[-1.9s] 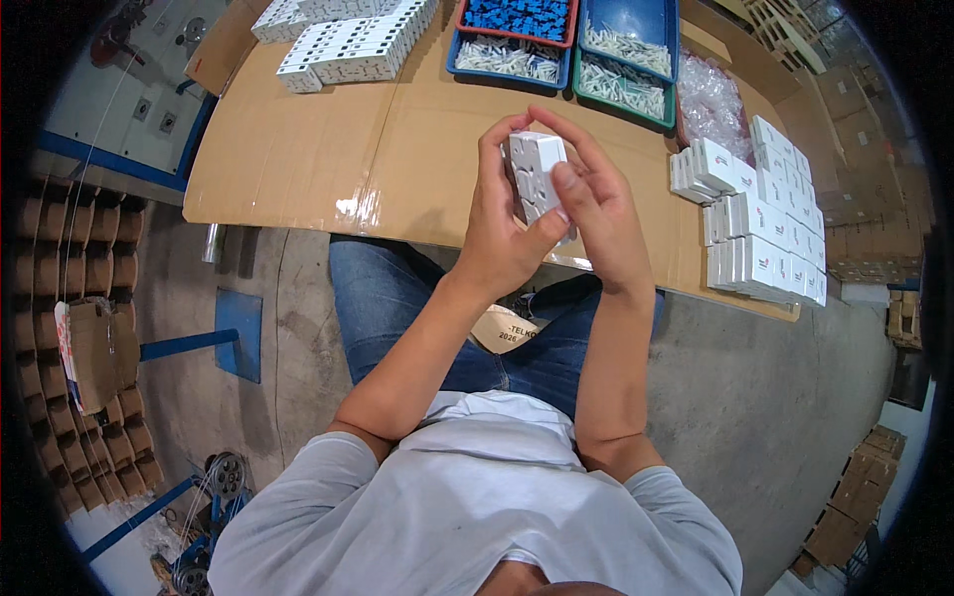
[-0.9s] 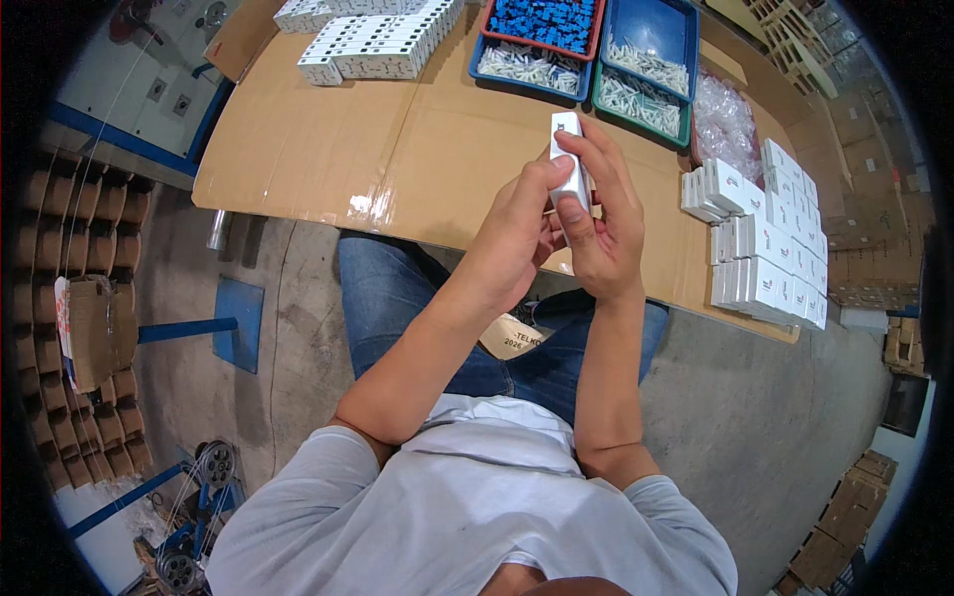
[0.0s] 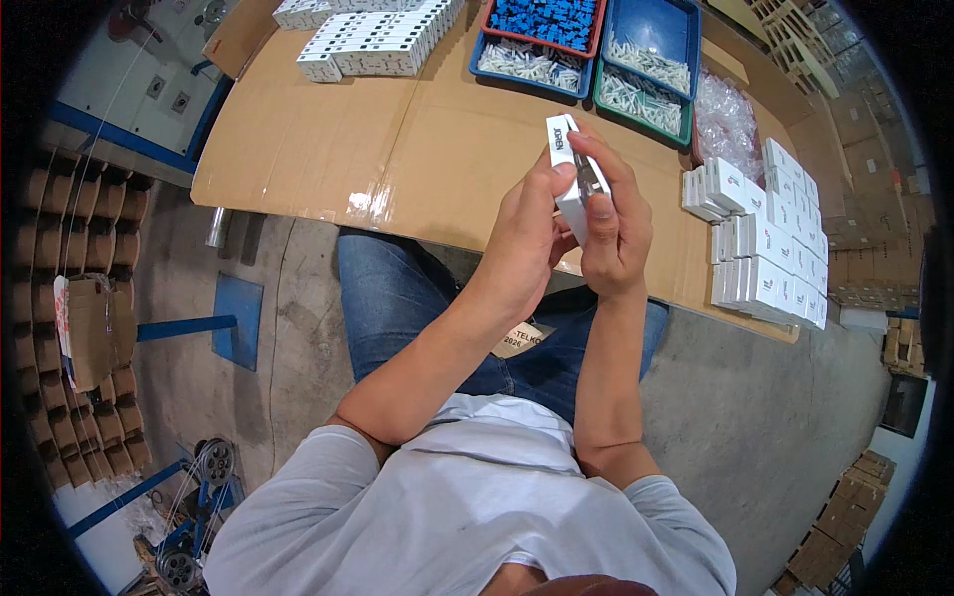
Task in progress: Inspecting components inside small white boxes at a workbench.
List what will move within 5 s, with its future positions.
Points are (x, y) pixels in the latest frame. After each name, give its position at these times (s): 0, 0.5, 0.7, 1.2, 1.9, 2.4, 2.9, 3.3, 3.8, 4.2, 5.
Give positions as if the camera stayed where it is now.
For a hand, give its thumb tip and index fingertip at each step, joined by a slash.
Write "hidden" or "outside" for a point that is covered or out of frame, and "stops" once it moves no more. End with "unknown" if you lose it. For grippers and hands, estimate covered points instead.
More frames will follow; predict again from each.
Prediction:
white plastic JOREN box with lid: (577, 173) (592, 169) (550, 163) (579, 174) (567, 169) (551, 170) (520, 167) (514, 167) (507, 181) (507, 181) (546, 170)
left hand: (556, 162)/(588, 171) (596, 180)/(571, 135) (544, 143)/(557, 135) (567, 160)/(598, 167) (562, 161)/(578, 147) (580, 237)/(523, 108) (522, 196)/(510, 111) (521, 188)/(512, 122) (487, 195)/(501, 136) (483, 193)/(500, 137) (525, 158)/(534, 134)
right hand: (593, 196)/(578, 140) (652, 182)/(591, 119) (573, 209)/(578, 118) (583, 235)/(591, 132) (601, 226)/(589, 123) (546, 191)/(556, 121) (512, 173)/(515, 134) (509, 164)/(500, 141) (520, 171)/(504, 142) (526, 168)/(511, 146) (593, 172)/(574, 158)

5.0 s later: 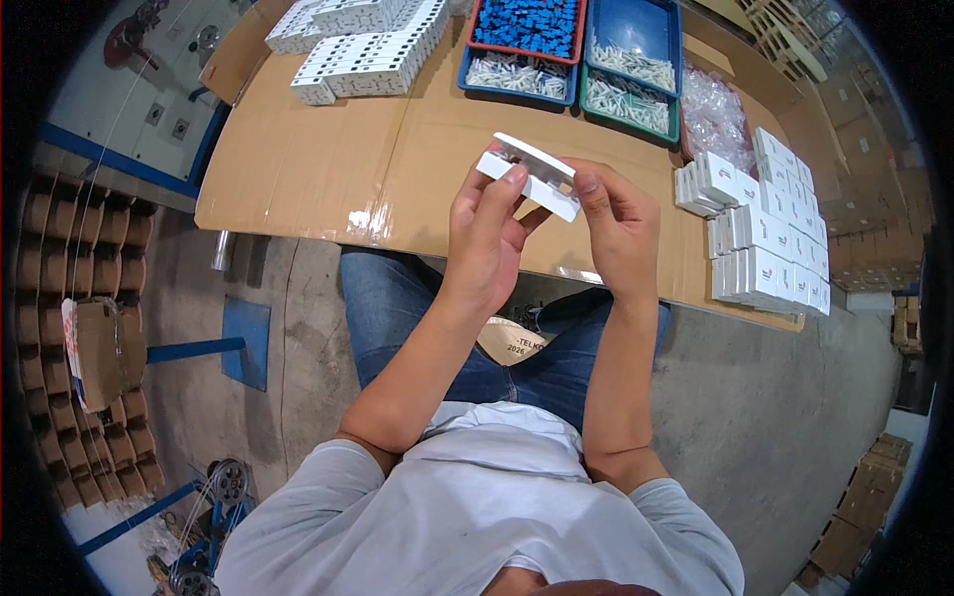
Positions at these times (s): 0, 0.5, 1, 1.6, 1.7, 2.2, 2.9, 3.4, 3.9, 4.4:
white plastic JOREN box with lid: (531, 177) (544, 188) (566, 205) (571, 212) (574, 214) (578, 217) (576, 214) (556, 200) (588, 210) (571, 236)
left hand: (509, 167)/(519, 144) (528, 186)/(511, 140) (562, 220)/(507, 145) (560, 219)/(516, 157) (561, 220)/(518, 158) (556, 217)/(521, 159) (582, 235)/(497, 156) (606, 250)/(472, 144) (631, 277)/(567, 146) (591, 289)/(537, 152)
right hand: (576, 176)/(558, 164) (597, 182)/(569, 165) (645, 218)/(582, 171) (656, 211)/(588, 180) (660, 212)/(591, 181) (664, 214)/(594, 185) (677, 211)/(587, 179) (636, 188)/(616, 168) (651, 271)/(597, 173) (632, 285)/(568, 214)

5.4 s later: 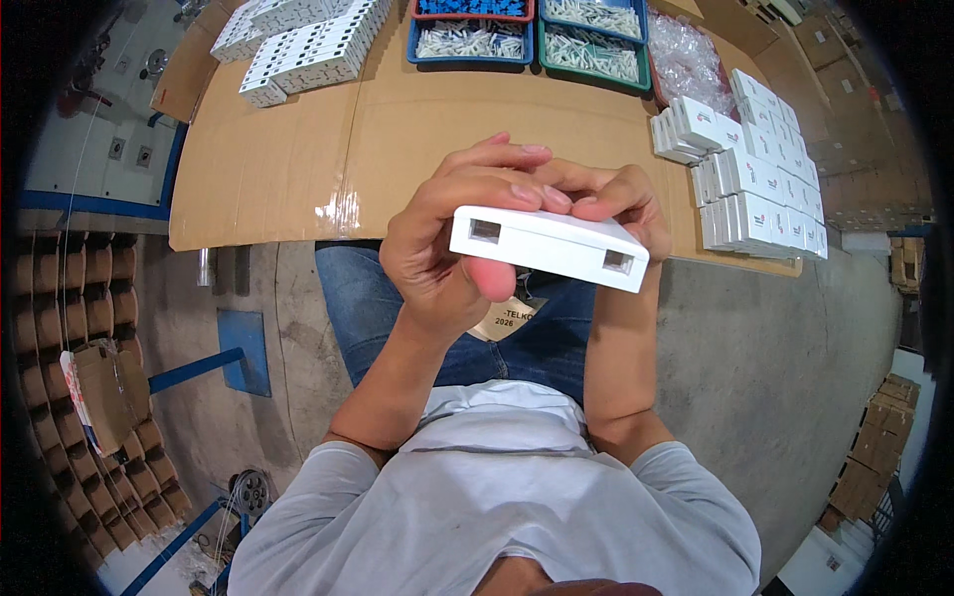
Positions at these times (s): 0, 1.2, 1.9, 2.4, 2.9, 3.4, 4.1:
white plastic JOREN box with lid: (549, 246) (529, 222) (560, 181) (569, 158) (557, 157) (519, 143) (500, 174)
left hand: (510, 314)/(516, 196) (506, 273)/(489, 178) (528, 239)/(467, 100) (524, 181)/(538, 136) (512, 170)/(532, 136) (428, 134)/(526, 132) (438, 143)/(523, 140)
right hand: (655, 253)/(575, 212) (571, 275)/(555, 184) (589, 230)/(586, 149) (608, 220)/(604, 131) (586, 210)/(586, 131) (538, 179)/(553, 124) (487, 204)/(489, 133)

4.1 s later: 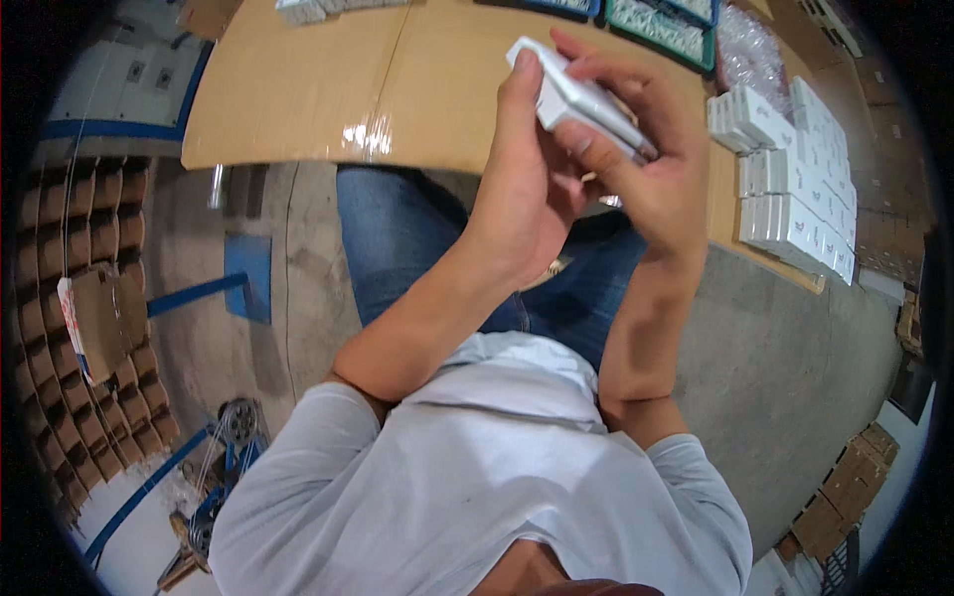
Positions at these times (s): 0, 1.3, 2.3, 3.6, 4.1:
white plastic JOREN box with lid: (575, 104) (566, 102) (576, 91) (577, 95) (596, 92)
left hand: (510, 57)/(601, 77) (498, 63)/(587, 77) (594, 103)/(570, 55) (612, 137)/(532, 38) (632, 184)/(551, 41)
right hand: (558, 132)/(571, 59) (564, 128)/(556, 54) (608, 174)/(599, 59) (651, 132)/(597, 56) (611, 144)/(593, 51)

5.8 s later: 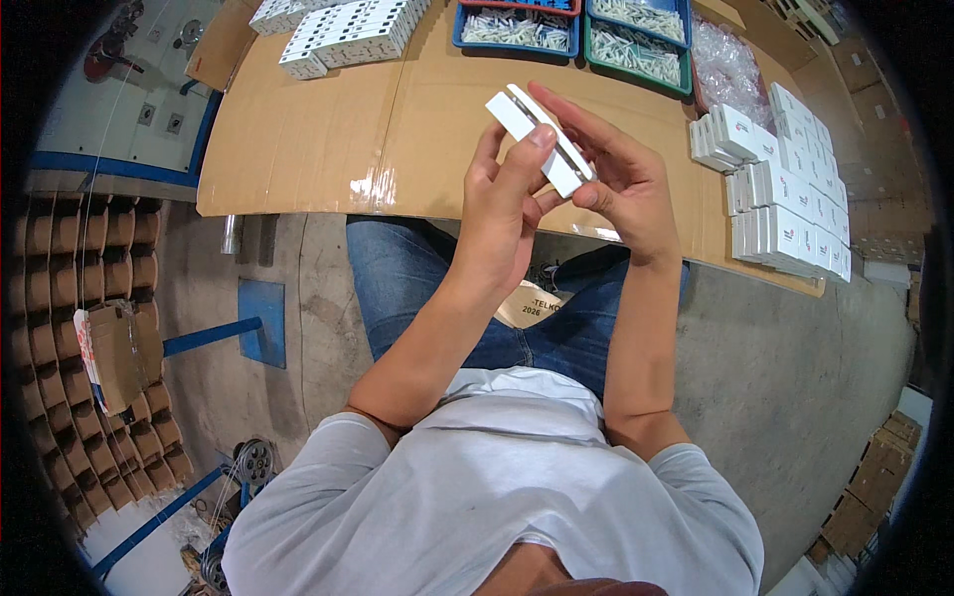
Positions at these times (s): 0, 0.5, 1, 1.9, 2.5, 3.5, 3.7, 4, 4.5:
white plastic JOREN box with lid: (540, 140) (539, 143) (539, 148) (553, 140) (548, 160) (507, 178) (508, 177) (504, 157) (498, 152)
left hand: (532, 126)/(553, 124) (527, 130)/(555, 126) (524, 138)/(547, 131) (583, 204)/(513, 94) (578, 206)/(537, 103) (562, 242)/(477, 118) (563, 242)/(475, 119) (528, 211)/(477, 107) (446, 112)/(501, 111)
right hand: (574, 205)/(555, 102) (584, 190)/(538, 105) (602, 174)/(536, 113) (579, 169)/(565, 97) (545, 155)/(538, 111) (517, 142)/(486, 171) (519, 141)/(489, 171) (537, 129)/(496, 143) (510, 201)/(513, 112)

